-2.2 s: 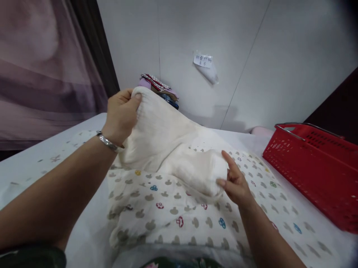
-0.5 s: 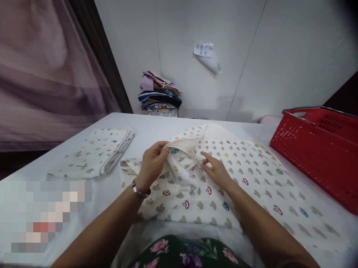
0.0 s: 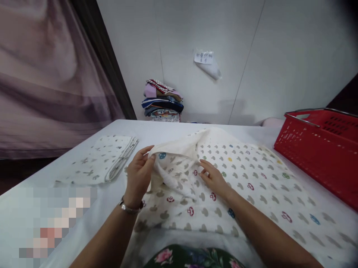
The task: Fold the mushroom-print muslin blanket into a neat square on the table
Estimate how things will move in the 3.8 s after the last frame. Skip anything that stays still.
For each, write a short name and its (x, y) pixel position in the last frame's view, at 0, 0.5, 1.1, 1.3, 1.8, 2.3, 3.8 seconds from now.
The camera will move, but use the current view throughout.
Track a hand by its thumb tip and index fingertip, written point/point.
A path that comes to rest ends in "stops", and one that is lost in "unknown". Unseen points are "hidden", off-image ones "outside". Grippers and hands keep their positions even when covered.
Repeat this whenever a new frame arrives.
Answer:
mushroom-print muslin blanket: (210, 194) (205, 187) (193, 184) (190, 185) (182, 184) (184, 184) (177, 186)
left hand: (156, 155)/(154, 147) (144, 148)/(139, 136) (131, 148)/(126, 134) (134, 150)/(128, 136) (140, 147)/(140, 137) (139, 147)/(140, 139) (83, 227)/(83, 226)
right hand: (202, 174)/(198, 163) (193, 161)/(190, 161) (191, 149)/(190, 139) (191, 144)/(187, 143) (177, 146)/(173, 136) (164, 127)/(169, 126) (185, 114)/(186, 111)

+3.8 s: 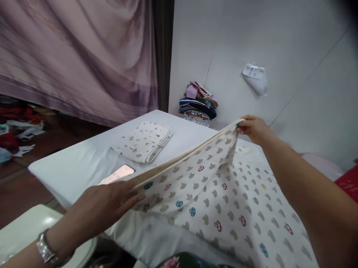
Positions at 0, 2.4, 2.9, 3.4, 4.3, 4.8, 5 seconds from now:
mushroom-print muslin blanket: (224, 194) (214, 189) (219, 187) (219, 199) (219, 194) (224, 200) (222, 202)
right hand: (238, 124)/(241, 121) (219, 152)/(216, 147) (229, 153)/(226, 153) (232, 164)/(228, 158) (237, 160)/(233, 158) (247, 165)/(241, 162) (249, 172)/(243, 168)

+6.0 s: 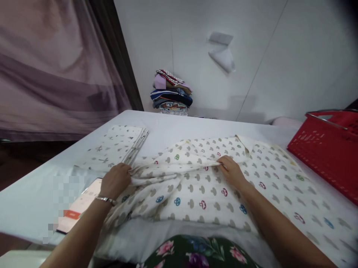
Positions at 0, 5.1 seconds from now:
mushroom-print muslin blanket: (210, 185) (202, 178)
right hand: (221, 164)/(217, 164) (297, 170)/(290, 168)

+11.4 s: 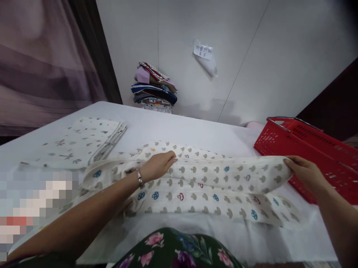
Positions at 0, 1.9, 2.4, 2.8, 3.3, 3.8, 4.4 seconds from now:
mushroom-print muslin blanket: (193, 180) (168, 188) (163, 180) (168, 172) (168, 177) (183, 182) (177, 172)
left hand: (177, 161)/(175, 163) (107, 167)/(103, 164) (83, 145)/(84, 151) (106, 122)/(108, 125) (131, 123)/(125, 126) (184, 143)/(181, 146) (210, 176)/(207, 175)

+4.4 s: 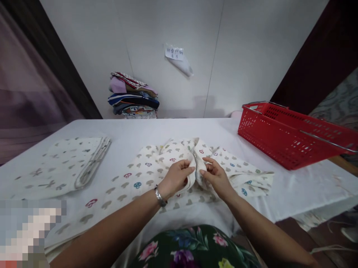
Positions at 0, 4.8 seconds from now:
mushroom-print muslin blanket: (168, 171) (167, 60)
left hand: (197, 167)/(196, 167) outside/(63, 6)
right hand: (201, 170)/(202, 160) (246, 34)/(245, 25)

